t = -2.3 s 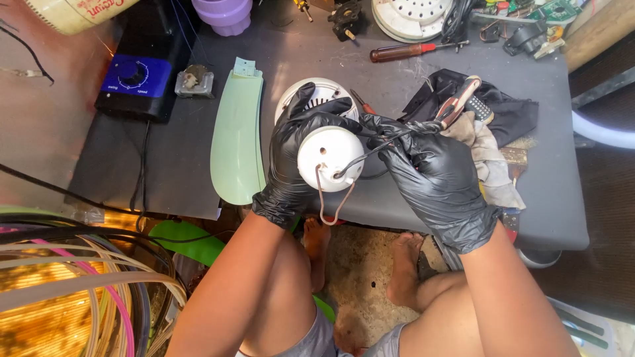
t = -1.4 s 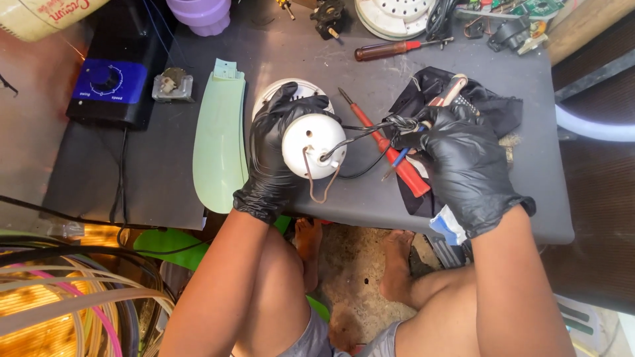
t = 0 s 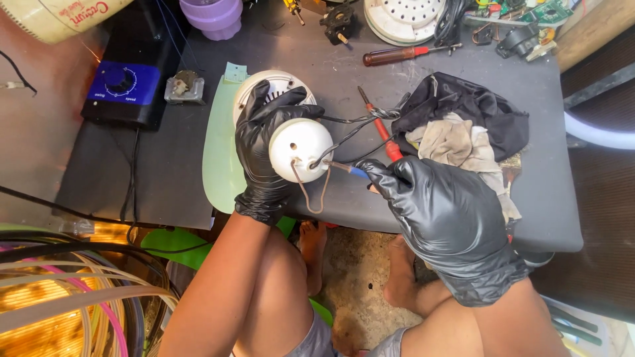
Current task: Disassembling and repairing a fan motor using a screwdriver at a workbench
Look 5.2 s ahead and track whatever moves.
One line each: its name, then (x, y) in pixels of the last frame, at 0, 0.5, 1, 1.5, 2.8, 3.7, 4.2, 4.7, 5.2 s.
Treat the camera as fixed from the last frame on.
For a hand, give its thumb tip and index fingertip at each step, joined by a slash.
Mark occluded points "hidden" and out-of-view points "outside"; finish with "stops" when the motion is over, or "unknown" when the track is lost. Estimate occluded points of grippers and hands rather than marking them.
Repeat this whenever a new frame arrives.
left hand: (302, 117)/(311, 115) (308, 109)/(309, 114) (302, 125)/(307, 113) (306, 133)/(314, 119) (293, 114)/(289, 106) (290, 111)/(283, 109) (306, 119)/(294, 122) (305, 121)/(314, 116) (284, 111)/(290, 99)
right hand: (387, 162)/(407, 137) (393, 160)/(389, 136) (413, 185)/(384, 156) (397, 186)/(389, 175) (427, 181)/(436, 165) (417, 182)/(412, 181) (384, 177)/(383, 163) (388, 165)/(390, 164) (376, 172)/(393, 126)

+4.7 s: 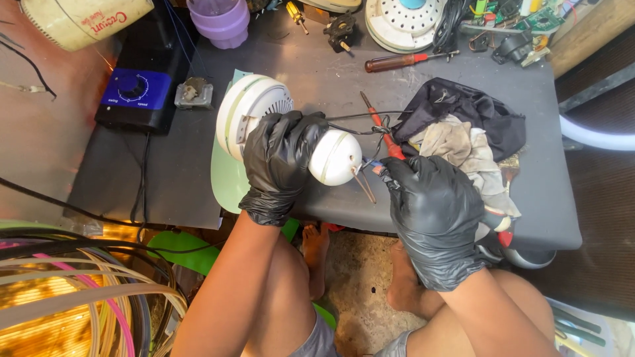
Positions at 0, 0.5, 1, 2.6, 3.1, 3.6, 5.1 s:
left hand: (309, 123)/(318, 118) (289, 114)/(295, 103) (280, 123)/(286, 108) (261, 118)/(265, 115) (262, 117)/(268, 110) (275, 116)/(278, 108) (279, 118)/(292, 114)
right hand: (388, 165)/(390, 163) (377, 171)/(392, 126) (419, 182)/(415, 163) (452, 145)/(454, 156) (422, 153)/(432, 134) (427, 163)/(436, 133) (388, 160)/(418, 139)

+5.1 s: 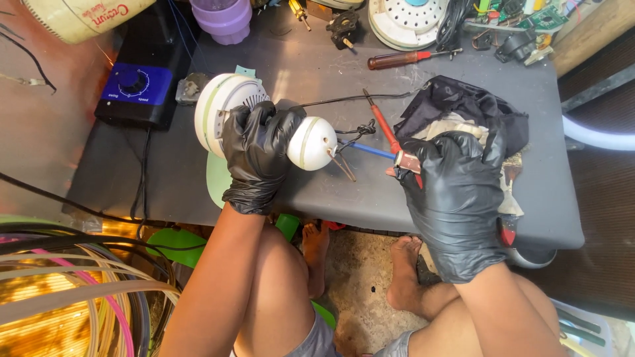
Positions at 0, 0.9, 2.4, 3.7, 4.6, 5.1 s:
left hand: (282, 116)/(295, 112) (318, 116)/(304, 124) (306, 112)/(294, 117) (315, 109)/(298, 119) (320, 116)/(304, 119) (325, 113)/(307, 122)
right hand: (392, 159)/(423, 138) (371, 145)/(398, 142) (360, 140)/(374, 120) (355, 149)/(371, 139) (361, 148)/(379, 142) (372, 138)/(386, 125)

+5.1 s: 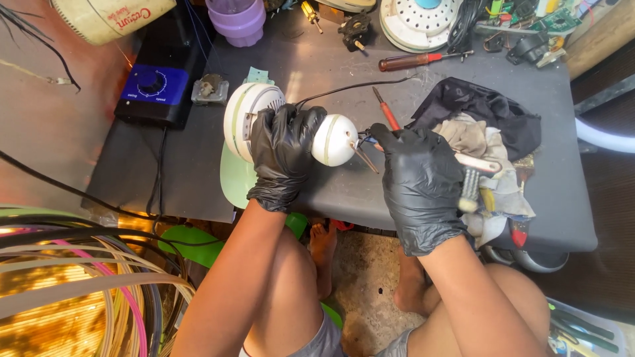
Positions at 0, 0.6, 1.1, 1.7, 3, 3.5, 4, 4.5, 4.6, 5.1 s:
left hand: (338, 114)/(320, 122) (331, 119)/(319, 113) (337, 122)/(323, 116) (333, 126)/(328, 118) (338, 133)/(330, 122) (345, 129)/(329, 124) (336, 130)/(324, 125) (340, 121)/(324, 127) (339, 120)/(323, 125) (334, 129)/(322, 122)
right hand: (385, 139)/(398, 126) (382, 146)/(399, 134) (373, 148)/(392, 136) (378, 161)/(392, 147) (383, 155)/(395, 141) (385, 159)/(396, 144) (392, 162)/(401, 147) (398, 155)/(404, 140) (397, 153)/(403, 138) (380, 134)/(386, 121)

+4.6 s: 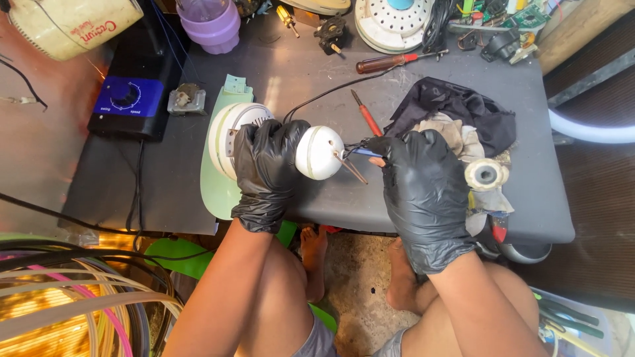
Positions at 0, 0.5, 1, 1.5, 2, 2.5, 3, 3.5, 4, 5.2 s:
left hand: (315, 128)/(301, 133) (313, 136)/(300, 129) (291, 138)/(280, 130) (294, 138)/(289, 131) (290, 144)/(291, 135) (285, 152)/(294, 141) (285, 149)/(299, 138) (262, 149)/(260, 123) (298, 146)/(305, 135) (327, 160)/(334, 141)
right hand: (374, 159)/(380, 143) (355, 141)/(361, 127) (384, 151)/(386, 136) (382, 152)/(392, 136) (398, 154)/(402, 136) (392, 147)/(393, 138) (370, 151)/(373, 143) (346, 153)/(355, 138) (354, 150)/(361, 146) (384, 139)/(377, 121)

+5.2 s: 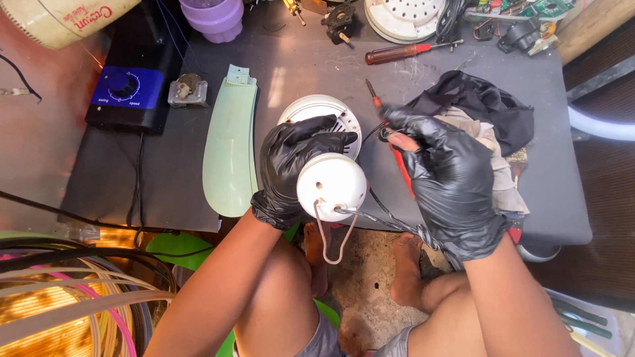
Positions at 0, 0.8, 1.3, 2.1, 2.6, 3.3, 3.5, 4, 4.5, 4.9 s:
left hand: (335, 156)/(343, 136) (321, 156)/(319, 133) (282, 178)/(279, 156) (286, 155)/(296, 125) (276, 118)/(250, 110) (271, 113)/(261, 104) (276, 107)/(289, 117) (269, 115)/(282, 107) (284, 227)/(246, 134) (363, 201)/(365, 260)
right hand: (397, 134)/(390, 115) (393, 144)/(374, 131) (391, 148)/(368, 133) (375, 163)/(366, 134) (389, 143)/(371, 106) (378, 156)/(363, 127) (355, 178)/(374, 119) (312, 213)/(370, 107) (373, 230)/(359, 170) (385, 214)/(360, 161)

